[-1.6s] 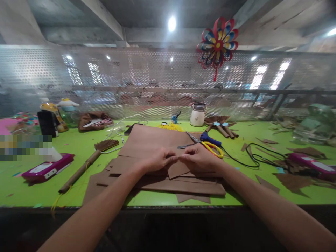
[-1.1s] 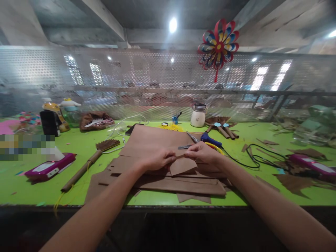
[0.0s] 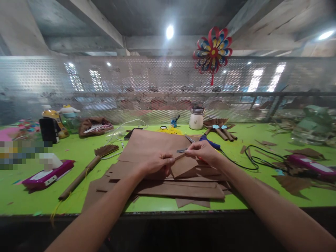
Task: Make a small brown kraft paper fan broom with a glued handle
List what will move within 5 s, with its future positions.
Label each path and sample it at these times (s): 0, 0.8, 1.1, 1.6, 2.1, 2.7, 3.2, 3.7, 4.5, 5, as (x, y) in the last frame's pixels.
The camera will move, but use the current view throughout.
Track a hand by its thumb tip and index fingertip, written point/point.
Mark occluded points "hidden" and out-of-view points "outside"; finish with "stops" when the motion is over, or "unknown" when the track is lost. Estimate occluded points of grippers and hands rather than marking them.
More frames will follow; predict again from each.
small brown kraft paper piece: (183, 165) (179, 163) (180, 173) (179, 171) (179, 172) (178, 170) (177, 172) (176, 166) (179, 166) (181, 167)
left hand: (177, 159)/(170, 167) (174, 152)/(177, 156) (177, 161)/(178, 163) (176, 163)/(176, 165) (175, 166)/(176, 168) (173, 167)/(171, 170) (176, 163)/(171, 170) (178, 161)/(171, 167) (177, 161)/(175, 166) (179, 162)/(175, 168)
right hand: (186, 152)/(188, 155) (184, 159)/(185, 159) (183, 165)/(185, 168) (184, 165)/(183, 168) (186, 166)/(186, 171) (187, 170)/(190, 170) (187, 166)/(187, 166) (187, 159)/(187, 161) (184, 159)/(184, 162) (183, 160)/(187, 164)

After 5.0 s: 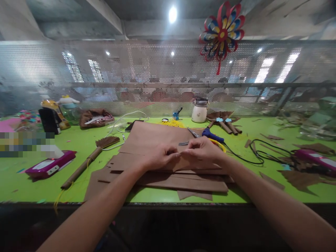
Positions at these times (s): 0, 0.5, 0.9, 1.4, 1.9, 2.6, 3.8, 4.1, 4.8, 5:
small brown kraft paper piece: (183, 160) (185, 160) (186, 159) (183, 157) (181, 163) (179, 163) (180, 167) (179, 161) (181, 156) (182, 155)
left hand: (180, 155)/(176, 161) (178, 156)/(175, 162) (179, 158)/(176, 163) (183, 167)/(184, 173) (180, 157)/(180, 159) (176, 159)/(177, 161) (181, 158)/(175, 165) (181, 154)/(172, 163) (179, 154)/(178, 160) (180, 153)/(177, 159)
right hand: (185, 153)/(189, 157) (187, 150)/(190, 154) (190, 146)/(193, 151) (189, 160)/(184, 161) (184, 157)/(184, 162) (186, 159)/(185, 164) (190, 159)/(190, 159) (188, 155)/(189, 155) (184, 153)/(186, 155) (185, 149)/(186, 152)

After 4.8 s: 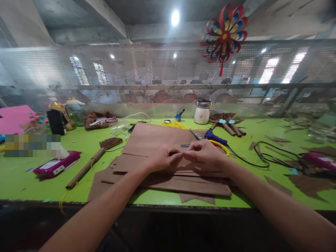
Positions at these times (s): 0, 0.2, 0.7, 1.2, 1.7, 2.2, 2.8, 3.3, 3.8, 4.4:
small brown kraft paper piece: (184, 158) (184, 157) (186, 155) (190, 154) (187, 156) (182, 163) (182, 164) (184, 163) (183, 163) (181, 160)
left hand: (182, 155)/(180, 161) (182, 155)/(179, 161) (181, 151)/(176, 159) (184, 153)/(182, 164) (179, 144)/(182, 149) (180, 161)/(177, 164) (177, 162)/(179, 165) (176, 161)/(174, 166) (175, 163)/(178, 166) (183, 158)/(176, 167)
right hand: (186, 154)/(188, 157) (188, 151)/(188, 154) (191, 143)/(189, 149) (195, 150)/(187, 143) (188, 153)/(185, 158) (188, 160)/(188, 165) (190, 161)/(191, 168) (194, 164)/(194, 165) (191, 167)/(192, 166) (192, 156)/(188, 155)

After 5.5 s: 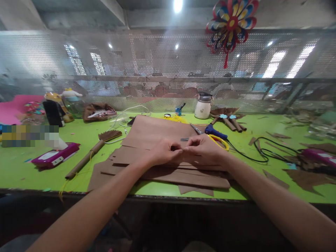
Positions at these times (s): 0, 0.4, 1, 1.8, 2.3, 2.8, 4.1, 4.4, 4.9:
small brown kraft paper piece: (184, 151) (186, 149) (189, 144) (182, 153) (180, 154) (180, 156) (182, 151) (184, 150) (186, 149)
left hand: (183, 151)/(181, 155) (181, 148)/(177, 154) (183, 146)/(179, 152) (181, 150)/(182, 152) (177, 154)/(175, 157) (180, 155)/(179, 157) (177, 150)/(175, 157) (181, 150)/(175, 161) (182, 152)/(180, 159)
right hand: (186, 151)/(189, 153) (191, 143)/(193, 144) (194, 141)/(187, 135) (185, 153)/(186, 157) (187, 155)/(186, 160) (183, 156)/(183, 159) (190, 150)/(188, 151) (191, 147)/(189, 148) (188, 153)/(183, 146)

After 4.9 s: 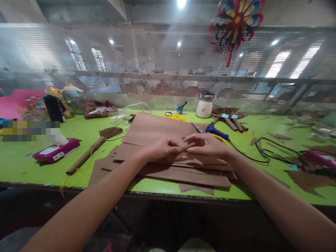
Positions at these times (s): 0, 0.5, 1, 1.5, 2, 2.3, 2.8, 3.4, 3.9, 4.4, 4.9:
small brown kraft paper piece: (187, 147) (186, 144) (187, 143) (186, 141) (187, 140) (187, 142) (186, 151) (184, 151) (182, 154) (184, 155) (185, 156)
left hand: (184, 150)/(180, 157) (185, 151)/(188, 146) (184, 152)/(184, 149) (186, 145)/(182, 151) (186, 144)/(181, 154) (187, 146)/(185, 152) (188, 152)/(189, 162) (184, 149)/(184, 151) (179, 156)/(179, 158) (182, 156)/(181, 158) (177, 156)/(177, 159)
right hand: (189, 151)/(184, 144) (188, 144)/(190, 145) (188, 142)/(191, 144) (191, 137)/(192, 140) (194, 133)/(196, 137) (193, 133)/(195, 138) (195, 150)/(190, 149) (187, 152)/(184, 156) (188, 155)/(188, 161) (189, 157)/(188, 159) (193, 158)/(196, 159)

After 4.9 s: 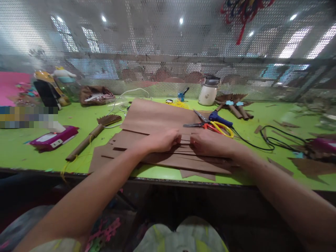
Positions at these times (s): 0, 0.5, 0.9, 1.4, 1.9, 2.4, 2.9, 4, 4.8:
small brown kraft paper piece: (185, 143) (184, 143) (183, 144) (183, 139) (187, 134) (187, 136) (187, 136) (192, 132) (183, 142)
left hand: (177, 143)/(178, 146) (174, 144)/(177, 146) (176, 144)/(176, 146) (186, 138)/(174, 147) (185, 140)/(182, 145) (185, 137)/(182, 141) (185, 140)/(182, 143) (188, 140)/(188, 145) (184, 142)/(180, 144)
right hand: (194, 146)/(197, 147) (194, 145)/(195, 147) (193, 146)/(191, 146) (193, 138)/(191, 139) (192, 137)/(185, 129) (190, 133)/(192, 136) (189, 135)/(191, 137) (196, 127)/(193, 133) (187, 140)/(186, 145)

